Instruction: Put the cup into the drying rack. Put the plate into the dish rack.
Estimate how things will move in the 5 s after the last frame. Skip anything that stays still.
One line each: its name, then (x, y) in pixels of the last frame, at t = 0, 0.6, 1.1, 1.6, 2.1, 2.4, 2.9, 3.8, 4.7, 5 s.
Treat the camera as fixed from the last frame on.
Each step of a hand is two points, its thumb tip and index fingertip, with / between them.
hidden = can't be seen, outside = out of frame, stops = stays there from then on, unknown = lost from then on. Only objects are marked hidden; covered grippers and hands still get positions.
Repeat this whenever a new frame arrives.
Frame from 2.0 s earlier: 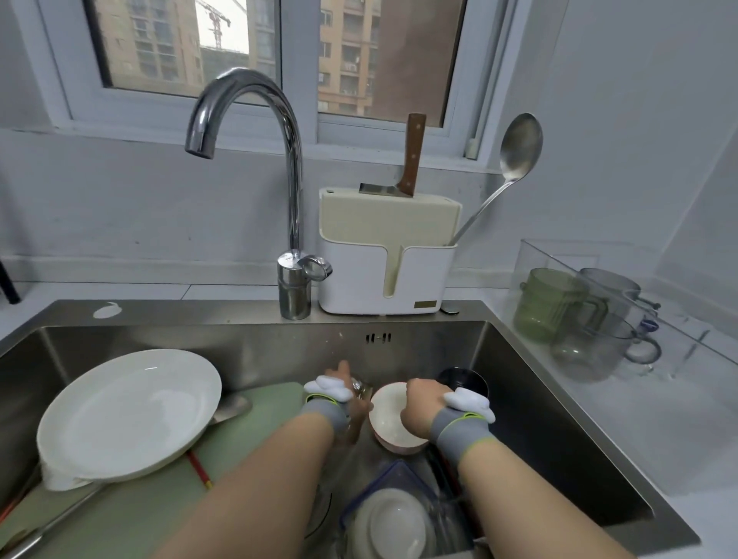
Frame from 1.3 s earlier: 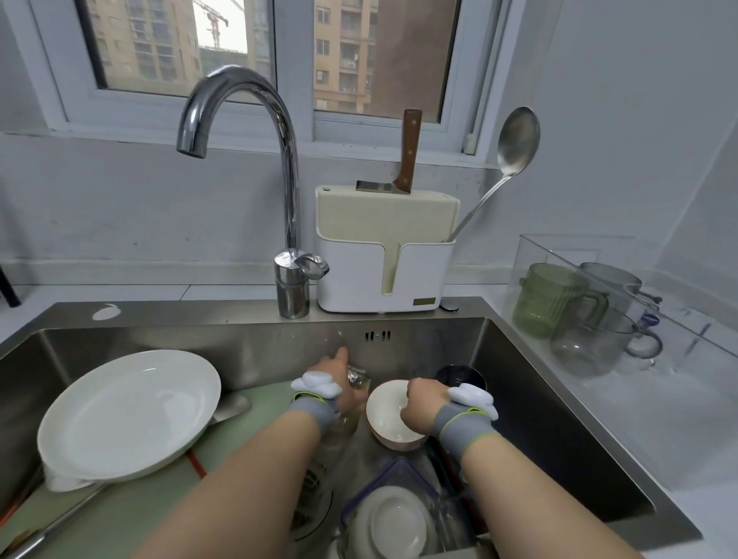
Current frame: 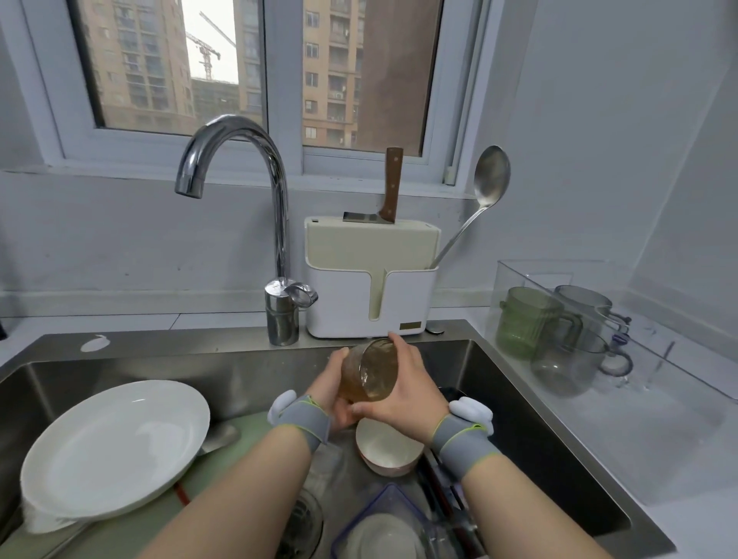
amber textured glass cup: (369, 371) (416, 320) (567, 256) (657, 325) (615, 406) (605, 411) (599, 406) (599, 406) hidden hidden
large white plate: (116, 448) (116, 448) (116, 448) (116, 448) (116, 448) (116, 448) (116, 448) (116, 448) (46, 469) (33, 472)
left hand: (352, 348)/(380, 364) (395, 321)/(404, 328) (543, 252)/(560, 259) (608, 310)/(619, 309) (617, 307)/(609, 332) (634, 308)/(608, 335) (485, 299)/(488, 292) (126, 361)/(151, 350) (21, 481)/(35, 476) (23, 480)/(51, 469)
right hand: (349, 407)/(388, 332) (398, 327)/(431, 275) (565, 238)/(610, 201) (665, 307)/(695, 287) (621, 393)/(650, 372) (626, 395)/(643, 373) (569, 281)/(559, 281) (305, 390)/(304, 393) (195, 436)/(202, 443) (206, 438)/(197, 453)

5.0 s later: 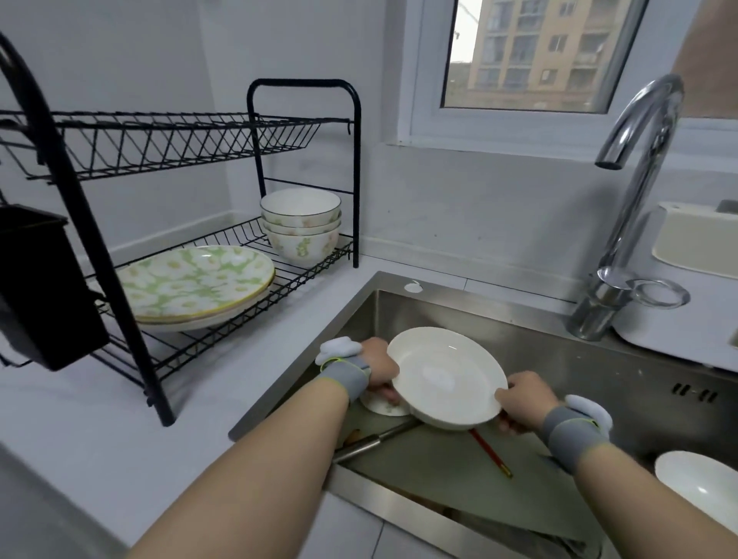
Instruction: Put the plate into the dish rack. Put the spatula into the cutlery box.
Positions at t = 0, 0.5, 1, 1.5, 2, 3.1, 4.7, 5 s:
large white plate: (446, 376) (506, 343) (492, 333) (396, 270) (235, 233) (191, 259) (210, 276) (210, 276)
steel spatula: (404, 428) (404, 428) (404, 428) (404, 428) (404, 428) hidden (457, 403) (456, 388)
left hand: (389, 372)/(398, 371) (433, 336)/(439, 326) (430, 328)/(427, 323) (336, 256)/(333, 241) (274, 254)/(274, 272) (227, 290)/(238, 291) (438, 405)/(435, 392) (439, 395)/(431, 388)
right hand: (507, 399)/(497, 409) (581, 361)/(575, 377) (568, 345)/(559, 361) (462, 279)/(456, 299) (321, 241)/(312, 251) (267, 268)/(262, 276) (540, 412)/(554, 429) (536, 411)/(535, 419)

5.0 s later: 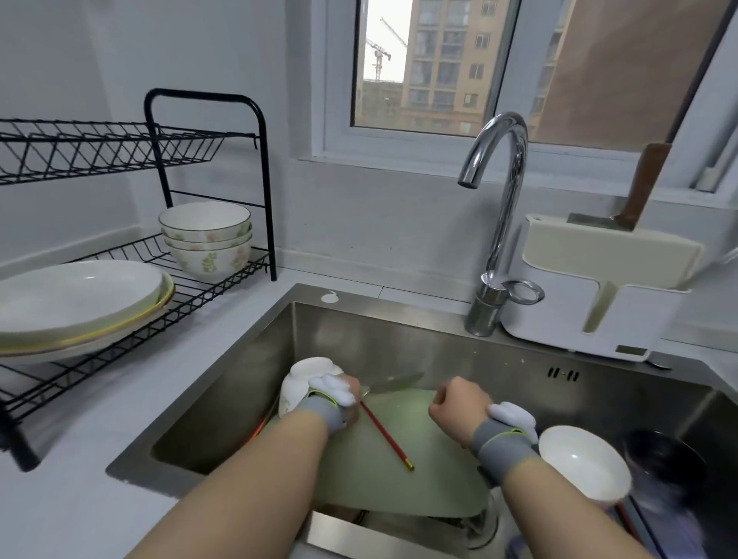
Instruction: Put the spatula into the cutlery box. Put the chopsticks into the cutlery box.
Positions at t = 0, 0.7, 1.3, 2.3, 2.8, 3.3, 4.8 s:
steel spatula: (364, 392) (455, 324) (722, 147) outside outside (707, 249) (707, 249)
left hand: (352, 401)/(346, 395) (456, 336)/(457, 358) (700, 170)/(678, 191) (565, 275)/(565, 281) (568, 273)/(564, 274) (565, 268)/(568, 274) (507, 416)/(503, 420)
right hand: (436, 406)/(437, 413) (413, 397)/(407, 388) (651, 208)/(657, 218) (689, 240)/(693, 247) (710, 251)/(700, 257) (680, 283)/(667, 281) (543, 459)/(544, 458)

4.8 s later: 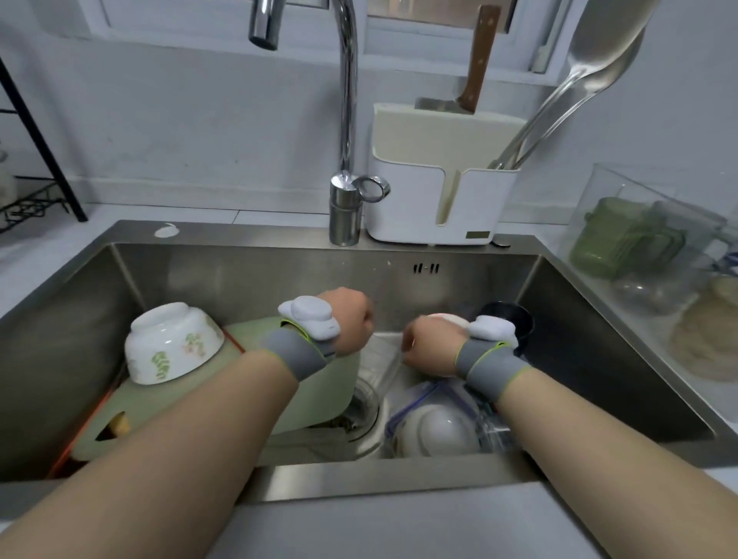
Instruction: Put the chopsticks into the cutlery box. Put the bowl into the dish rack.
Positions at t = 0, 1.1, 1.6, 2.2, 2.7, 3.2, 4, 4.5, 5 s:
red chopstick with gold end: (235, 342) (235, 342) (235, 342) (245, 343) (303, 267) (472, 50) (472, 117) (449, 127) hidden
white bowl with green leaf pattern: (173, 342) (173, 342) (173, 342) (173, 342) (173, 342) (173, 342) (173, 342) (173, 342) (156, 344)
left hand: (368, 317)/(368, 322) (170, 308)/(154, 295) (157, 307)/(160, 310) (133, 334)/(137, 336) (241, 286)/(240, 297) (234, 265)/(236, 274) (262, 216)/(274, 225) (139, 301)/(139, 305) (130, 329)/(113, 337)
right hand: (404, 347)/(408, 346) (408, 351)/(412, 351) (217, 338)/(234, 341) (258, 342)/(273, 343) (321, 290)/(327, 290) (448, 80)/(442, 89) (432, 156)/(448, 169) (240, 248)/(253, 250) (134, 337)/(192, 305)

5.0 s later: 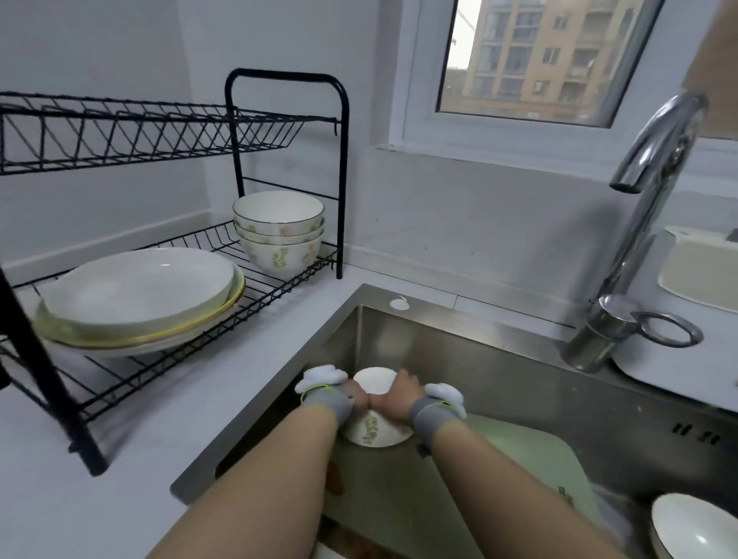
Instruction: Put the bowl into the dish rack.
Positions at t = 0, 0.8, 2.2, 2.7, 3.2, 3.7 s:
white bowl with green leaf pattern: (376, 410) (403, 421) (334, 167) (291, 172) (273, 194) (283, 196)
left hand: (359, 387)/(353, 394) (370, 405)/(365, 427) (325, 199)/(318, 166) (258, 191)/(244, 164) (244, 203)/(229, 195) (294, 199)/(289, 161)
right hand: (358, 395)/(399, 376) (381, 396)/(416, 383) (388, 213)/(375, 212) (322, 204)/(324, 210) (323, 205)/(319, 206) (348, 235)/(351, 254)

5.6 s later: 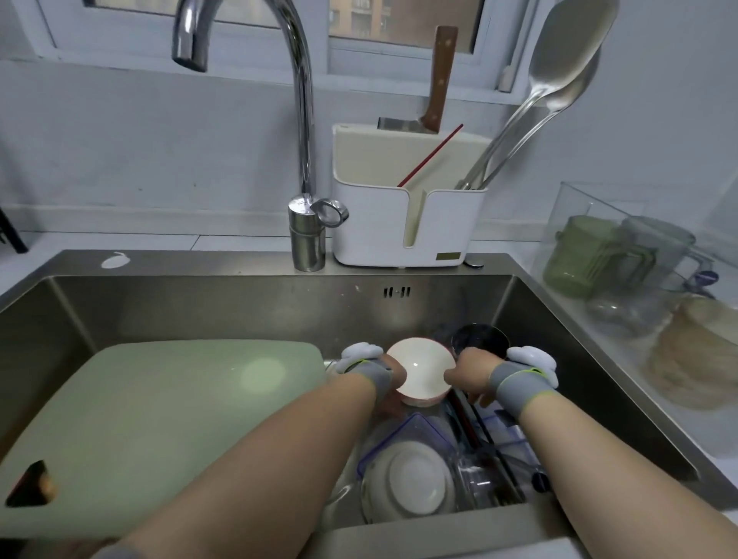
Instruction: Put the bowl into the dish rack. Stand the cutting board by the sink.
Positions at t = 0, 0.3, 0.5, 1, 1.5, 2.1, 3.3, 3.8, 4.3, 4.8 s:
white bowl with red rim: (420, 370) (416, 372) (411, 361) (340, 338) outside outside outside stops
green cutting board: (156, 429) (156, 429) (156, 429) (156, 429) (156, 429) (156, 429) (156, 429) (220, 420) (216, 418) (216, 359)
right hand: (450, 375)/(458, 383) (444, 373)/(451, 383) (444, 363)/(452, 379) (389, 334)/(379, 354) (68, 267)/(56, 308) outside (160, 316)/(164, 333) (298, 385)/(320, 375) (305, 363)/(312, 373) (311, 307)/(303, 303)

